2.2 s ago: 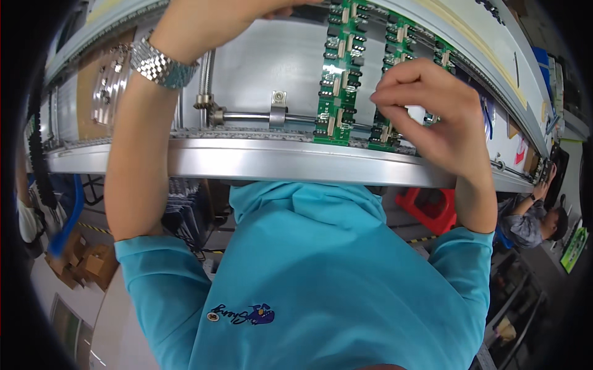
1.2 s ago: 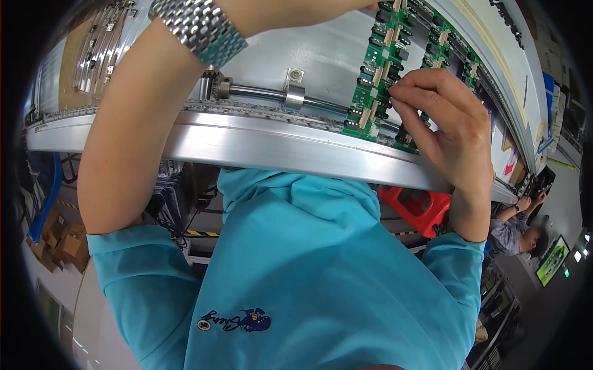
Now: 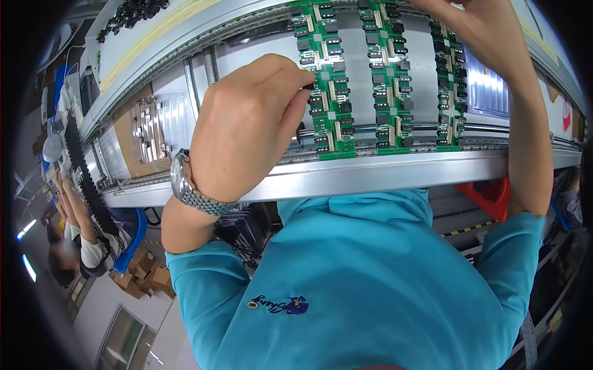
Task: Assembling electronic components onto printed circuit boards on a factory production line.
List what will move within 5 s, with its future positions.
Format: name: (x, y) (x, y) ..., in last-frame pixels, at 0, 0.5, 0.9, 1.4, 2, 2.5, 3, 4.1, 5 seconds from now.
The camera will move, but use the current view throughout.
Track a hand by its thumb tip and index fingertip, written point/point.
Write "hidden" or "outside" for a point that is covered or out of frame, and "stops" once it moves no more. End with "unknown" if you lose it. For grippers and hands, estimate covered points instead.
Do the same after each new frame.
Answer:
green circuit board strip: (324, 78) (324, 78) (324, 78) (324, 78) (324, 78) (324, 78) (324, 78) (324, 78) (343, 75)
small black component: hidden hidden (380, 56) (383, 132) (401, 158) (404, 156) (385, 150) (363, 144) hidden
small black component: hidden hidden hidden (289, 110) (317, 126) (321, 125) (321, 123) hidden hidden
left hand: (296, 98)/(305, 84) (299, 95)/(310, 80) (338, 96)/(336, 77) (303, 130)/(301, 103) (306, 135)/(317, 122) (312, 132)/(318, 125) (306, 135)/(314, 130) (281, 97)/(283, 78) (325, 83)/(318, 77)
right hand: (417, 2)/outside (417, 11)/outside (396, 71)/(387, 53) (398, 141)/(388, 132) (407, 168)/(402, 157) (404, 169)/(407, 158) (390, 164)/(390, 160) (377, 148)/(370, 146) (402, 180)/(395, 178)

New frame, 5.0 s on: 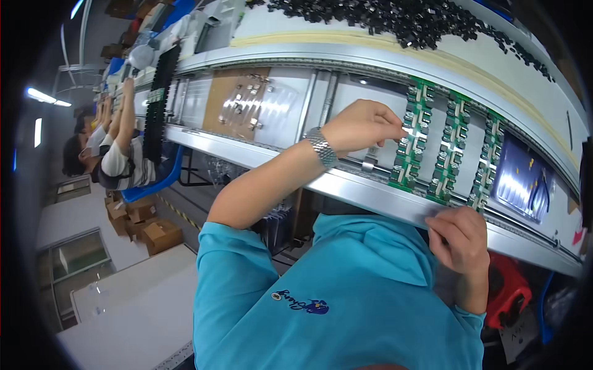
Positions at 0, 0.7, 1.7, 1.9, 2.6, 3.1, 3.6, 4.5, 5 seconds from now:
green circuit board strip: (413, 134) (429, 136) (484, 162) (487, 164) stops
green circuit board strip: (452, 146) (456, 147) (502, 174) stops
green circuit board strip: (487, 161) (487, 161) (520, 184) (523, 186) (518, 178) stops
green circuit board strip: hidden hidden hidden hidden (136, 108) (158, 94) (157, 94) (206, 62) (431, 141)
left hand: (400, 135)/(395, 130) (406, 136)/(405, 135) (468, 156)/(466, 155) (474, 159)/(470, 159) (173, 81)/(177, 78) (154, 100)/(156, 102) (156, 100)/(156, 103) (193, 73)/(200, 75) (407, 138)/(408, 142)
right hand: (427, 219)/(425, 213) (431, 233)/(432, 229) outside outside (439, 218)/(437, 217) (440, 203)/(438, 201) (439, 201)/(437, 198) (423, 220)/(419, 213) (510, 119)/(507, 111)

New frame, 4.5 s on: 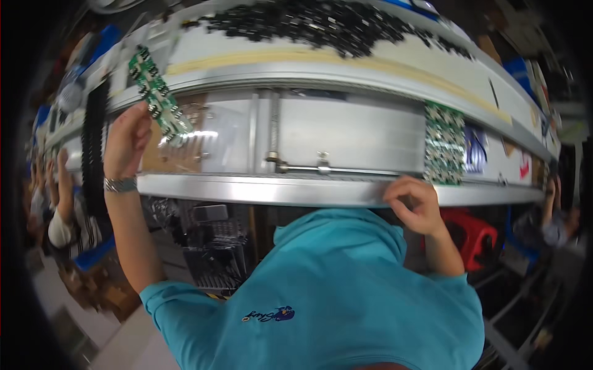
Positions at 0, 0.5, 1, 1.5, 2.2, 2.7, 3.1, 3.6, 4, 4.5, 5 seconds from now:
green circuit board strip: (159, 94) (386, 139) stops
small black component: hidden hidden hidden hidden (399, 71) (427, 101) (426, 109) (417, 109) (397, 101) (394, 108) (394, 110)
left hand: (143, 108)/(150, 109) (362, 141)/(362, 144) (366, 145)/(367, 147) (364, 142)/(363, 145) (370, 94)/(368, 88) (389, 75)/(391, 67) (385, 95)/(388, 84) (377, 103)/(382, 92) (372, 92)/(373, 86) (359, 98)/(358, 94) (362, 96)/(362, 91)
right hand: (392, 204)/(388, 199) (445, 106)/(441, 100) (410, 51)/(408, 46) (402, 52)/(401, 46) (404, 76)/(399, 69) (428, 108)/(423, 98) (427, 118)/(421, 108) (419, 116)/(414, 106) (403, 110)/(398, 101) (402, 114)/(396, 109) (403, 114)/(396, 110)

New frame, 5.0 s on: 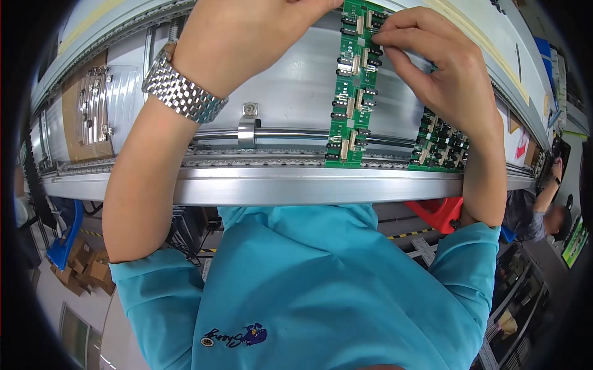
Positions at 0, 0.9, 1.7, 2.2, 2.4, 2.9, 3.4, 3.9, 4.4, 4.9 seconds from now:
small black component: hidden hidden (436, 58) (440, 60) (444, 62) (376, 73) (373, 81) stops
small black component: hidden hidden hidden outside outside outside (343, 9) (344, 44) (340, 47) hidden
left hand: (317, 12)/(318, 5) (335, 8)/outside (334, 13)/(343, 5) outside outside (329, 9)/outside (334, 29)/(342, 9) (329, 50)/(343, 37) (328, 57)/(341, 46) (320, 62)/(334, 51)
right hand: (392, 50)/(381, 41) (435, 36)/(429, 25) (443, 76)/(441, 61) (443, 78)/(446, 59) (444, 80)/(447, 63) (397, 93)/(389, 82) (392, 92)/(383, 84) (397, 86)/(392, 78) (420, 80)/(414, 71) (435, 73)/(434, 65)

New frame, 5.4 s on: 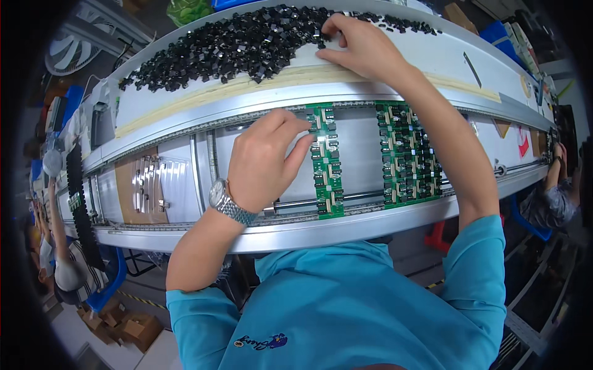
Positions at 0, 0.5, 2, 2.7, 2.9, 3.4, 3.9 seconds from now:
small black component: (325, 39) (353, 61) (342, 180) stops
small black component: hidden (321, 48) hidden hidden (322, 169) (315, 167) (313, 166)
left hand: (305, 140)/(304, 134) (317, 68)/(314, 66) (306, 145)/(310, 140) (320, 165)/(320, 155) (314, 173)/(315, 165) (307, 174)/(309, 167) (307, 172)/(308, 165)
right hand: (328, 51)/(327, 34) (356, 70)/(350, 59) (361, 184)/(353, 179) (356, 184)/(349, 181) (364, 177)/(358, 171) (369, 164)/(367, 158) (370, 167)/(368, 163)

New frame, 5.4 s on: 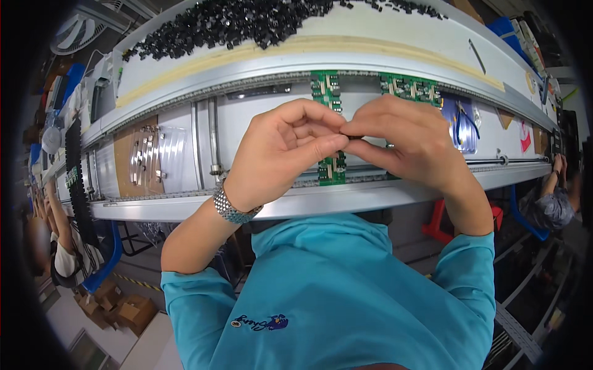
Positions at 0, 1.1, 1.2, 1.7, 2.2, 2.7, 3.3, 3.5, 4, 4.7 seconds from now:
green circuit board strip: (328, 116) (328, 116) (328, 116) (328, 116) (328, 116) (328, 116) (328, 116) (328, 116) (330, 125) (355, 126)
small black component: (353, 136) (369, 182) (360, 177) (351, 173) (347, 174) (341, 177) (341, 177) (341, 177) (341, 177) hidden
small black component: hidden hidden (304, 165) (309, 160) (313, 155) (324, 157) (319, 158) (319, 156) (321, 161) hidden
left hand: (336, 146)/(342, 122) (299, 172)/(306, 158) (301, 173)/(307, 160) (304, 168)/(312, 157) (305, 168)/(312, 156) (317, 170)/(324, 161) (316, 175)/(321, 165) (315, 173)/(320, 163) (304, 132)/(306, 126) (336, 132)/(336, 131)
right hand: (353, 144)/(351, 131) (366, 190)/(365, 176) (362, 190)/(360, 179) (362, 185)/(357, 180) (361, 182)/(355, 179) (356, 192)/(353, 185) (356, 195)/(356, 191) (355, 195)/(358, 190) (358, 208)/(359, 205) (356, 216)/(358, 214)

